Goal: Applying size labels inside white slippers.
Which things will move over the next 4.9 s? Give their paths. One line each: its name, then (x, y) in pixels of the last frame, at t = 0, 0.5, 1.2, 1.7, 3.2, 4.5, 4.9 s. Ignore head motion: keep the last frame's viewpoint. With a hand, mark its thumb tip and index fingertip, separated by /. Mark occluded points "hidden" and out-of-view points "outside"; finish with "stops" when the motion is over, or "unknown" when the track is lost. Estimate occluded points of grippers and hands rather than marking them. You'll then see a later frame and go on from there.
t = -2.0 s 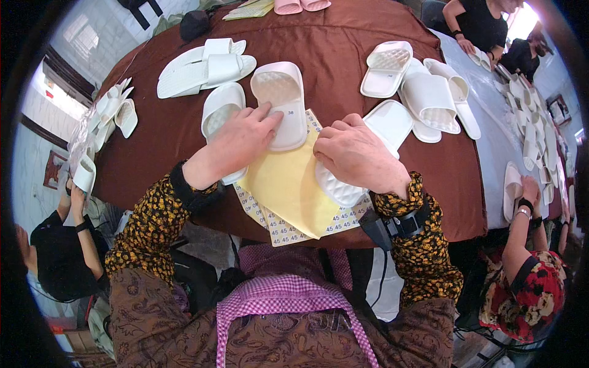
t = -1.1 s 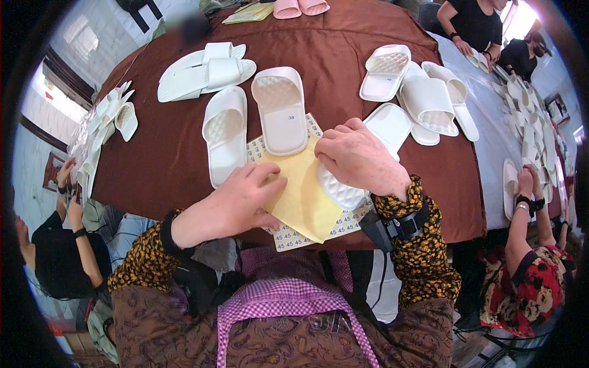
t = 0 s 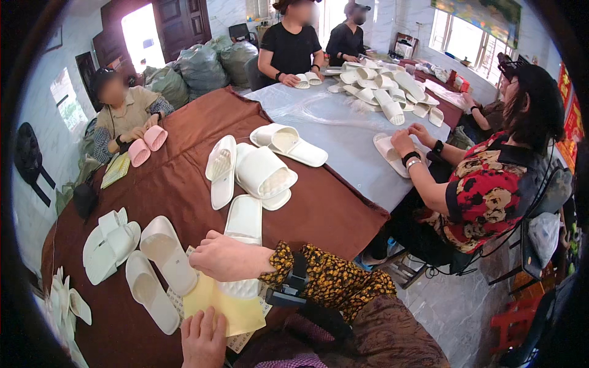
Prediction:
yellow sticker backing sheet: (225, 305) (228, 308) (236, 316) (237, 312) (242, 306) (244, 312) (236, 309)
left hand: (219, 335)/(221, 313) (250, 340)/(243, 321) (276, 347)/(263, 325) (255, 347)/(238, 318) (228, 322)/(211, 306) (228, 324)/(202, 305) (230, 316)/(205, 302)
right hand: (204, 270)/(207, 268) (204, 250)/(200, 249) (206, 254)/(204, 250) (217, 215)/(217, 211) (218, 245)/(221, 240) (215, 242)/(217, 237) (217, 228)/(218, 221)

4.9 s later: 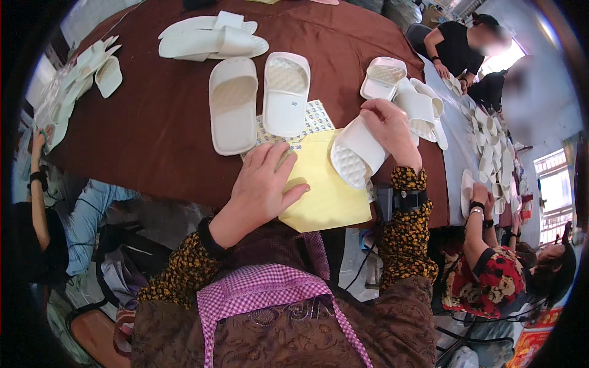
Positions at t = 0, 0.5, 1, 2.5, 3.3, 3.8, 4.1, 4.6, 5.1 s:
small size 38 sticker: hidden hidden (300, 145) hidden (295, 145) (297, 144) (297, 145) (307, 138) (293, 105)
right hand: (365, 111)/(365, 107) (312, 144)/(307, 138) (311, 147)/(304, 137) (311, 146)/(301, 138) (307, 146)/(298, 137) (307, 141)/(301, 133) (306, 142)/(301, 134) (313, 136)/(311, 127) (299, 99)/(297, 89)

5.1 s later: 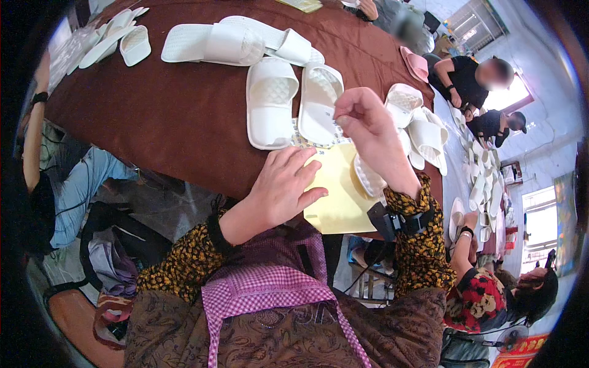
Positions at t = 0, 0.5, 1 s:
small size 38 sticker: (336, 122) (289, 123) (289, 120)
left hand: (323, 194)/(316, 164) (292, 169)/(286, 151) (284, 166)/(280, 147)
right hand: (343, 118)/(342, 108) (294, 121)/(291, 115) (293, 114)/(290, 108)

